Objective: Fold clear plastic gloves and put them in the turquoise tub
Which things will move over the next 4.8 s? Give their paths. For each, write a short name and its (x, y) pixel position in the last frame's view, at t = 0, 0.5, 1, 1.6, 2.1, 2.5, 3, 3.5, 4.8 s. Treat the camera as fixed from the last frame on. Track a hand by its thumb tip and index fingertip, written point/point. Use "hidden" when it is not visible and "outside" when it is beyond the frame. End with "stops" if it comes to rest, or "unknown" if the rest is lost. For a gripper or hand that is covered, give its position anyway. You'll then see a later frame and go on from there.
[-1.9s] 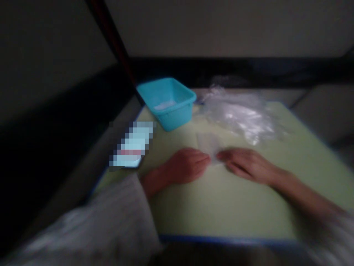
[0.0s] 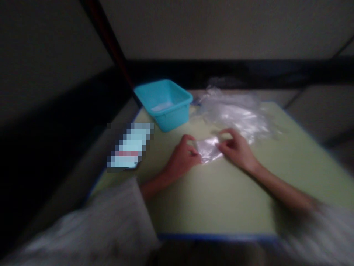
folded clear plastic glove: (209, 149) (206, 153) (207, 154) (209, 156) (209, 157) (209, 158) (207, 154) (209, 154) (210, 153)
left hand: (199, 158)/(195, 143) (198, 158)/(195, 142) (198, 157)/(196, 144) (208, 170)/(210, 149) (211, 177)/(208, 152) (209, 178)/(209, 153) (207, 179)/(216, 162) (206, 179)/(205, 148) (204, 154)/(202, 160)
right hand: (218, 144)/(220, 136) (205, 171)/(201, 149) (206, 172)/(201, 150) (208, 175)/(205, 145) (209, 177)/(205, 148) (210, 177)/(205, 148) (215, 174)/(209, 147) (220, 163)/(214, 151) (217, 150)/(214, 137)

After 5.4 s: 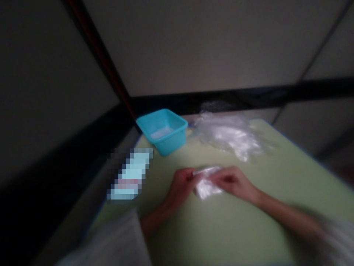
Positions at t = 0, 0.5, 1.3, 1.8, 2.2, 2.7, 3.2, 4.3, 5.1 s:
folded clear plastic glove: (208, 182) (209, 179) (212, 176) (212, 175) (213, 173) (214, 172) (213, 170) (210, 170) (210, 170)
left hand: (205, 175)/(201, 184) (197, 167)/(198, 163) (206, 181)/(208, 171) (207, 181)/(206, 163) (207, 180)/(203, 161) (207, 182)/(203, 160) (208, 185)/(201, 158) (172, 151)/(166, 151) (157, 143)/(155, 149)
right hand: (212, 183)/(207, 183) (212, 179)/(208, 179) (212, 178)/(207, 173) (213, 177)/(207, 164) (213, 177)/(209, 159) (213, 176)/(210, 156) (214, 174)/(210, 155) (214, 176)/(208, 163) (213, 175)/(208, 164)

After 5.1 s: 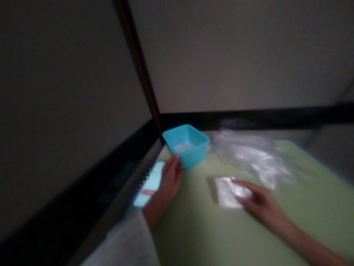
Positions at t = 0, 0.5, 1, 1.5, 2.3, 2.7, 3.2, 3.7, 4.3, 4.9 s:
folded clear plastic glove: (232, 192) (238, 187) (277, 152) (239, 157) (233, 161) (229, 166) (226, 166) (225, 168) (223, 164) (194, 147)
turquoise plastic tub: (186, 146) (193, 142) (217, 156) (228, 166) (233, 176) (233, 179) (233, 178) (233, 177) (230, 170) (198, 145)
left hand: (180, 156)/(178, 162) (173, 156)/(173, 158) (186, 165)/(184, 168) (196, 174)/(195, 176) (201, 179)/(201, 183) (202, 181)/(200, 186) (201, 179)/(201, 183) (201, 178)/(201, 182) (199, 176)/(198, 180) (184, 157)/(180, 161)
right hand: (236, 198)/(230, 185) (242, 193)/(237, 178) (286, 152)/(284, 137) (243, 156)/(236, 150) (242, 150)/(240, 150) (235, 162)/(229, 161) (232, 169)/(225, 167) (240, 169)/(235, 175) (242, 156)/(234, 158) (257, 161)/(250, 160)

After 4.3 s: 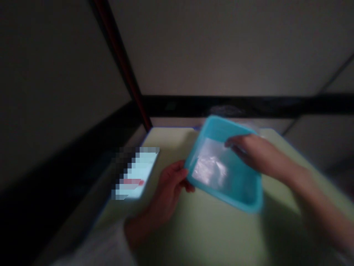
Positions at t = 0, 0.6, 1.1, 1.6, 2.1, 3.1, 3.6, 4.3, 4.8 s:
folded clear plastic glove: (214, 154) (184, 137) (178, 137) stops
turquoise plastic tub: (225, 163) (189, 135) (181, 136) stops
unfolded clear plastic glove: hidden hidden hidden (240, 140) (243, 142) (241, 140) (242, 141) (216, 202) (216, 202)
left hand: (192, 170)/(190, 174) (173, 149)/(169, 153) (167, 144)/(164, 151) (169, 148)/(170, 154) (211, 178)/(210, 181) (217, 189)/(218, 190) (218, 188)/(219, 186) (212, 177)/(209, 182) (213, 178)/(204, 186)
right hand: (235, 147)/(226, 148) (249, 152)/(242, 151) (247, 159)/(240, 158) (239, 155)/(237, 145) (248, 152)/(246, 138) (244, 153)/(241, 142) (242, 151)/(247, 133) (238, 196)/(229, 185) (235, 184)/(231, 167)

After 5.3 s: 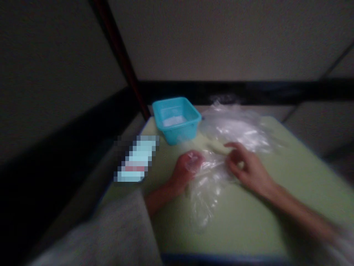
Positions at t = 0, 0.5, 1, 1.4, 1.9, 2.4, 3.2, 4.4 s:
unfolded clear plastic glove: (209, 180) (218, 181) (214, 190) (215, 186) (212, 186) (210, 189) (210, 195) (198, 186)
left hand: (207, 159)/(201, 162) (201, 152)/(194, 157) (179, 143)/(173, 137) (226, 207)/(238, 200) (229, 243)/(250, 222) (234, 241)/(244, 233) (219, 205)/(224, 181) (217, 204)/(224, 178)
right hand: (229, 163)/(223, 149) (230, 153)/(227, 149) (243, 171)/(230, 160) (231, 163)/(225, 165) (226, 155)/(226, 156) (227, 154)/(228, 157) (231, 150)/(231, 150) (232, 162)/(219, 157)

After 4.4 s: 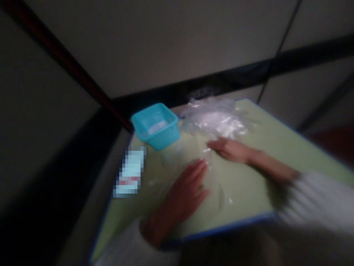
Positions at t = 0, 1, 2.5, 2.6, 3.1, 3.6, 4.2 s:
left hand: (208, 191)/(210, 167) (218, 228)/(232, 224) (230, 238)/(237, 201) (230, 240)/(238, 204) (226, 226)/(231, 191) (227, 231)/(235, 197) (229, 234)/(237, 198)
right hand: (218, 151)/(206, 149) (219, 152)/(206, 149) (219, 149)/(208, 146) (219, 149)/(208, 146) (219, 147)/(207, 144) (204, 150)/(193, 141) (196, 155)/(184, 147)

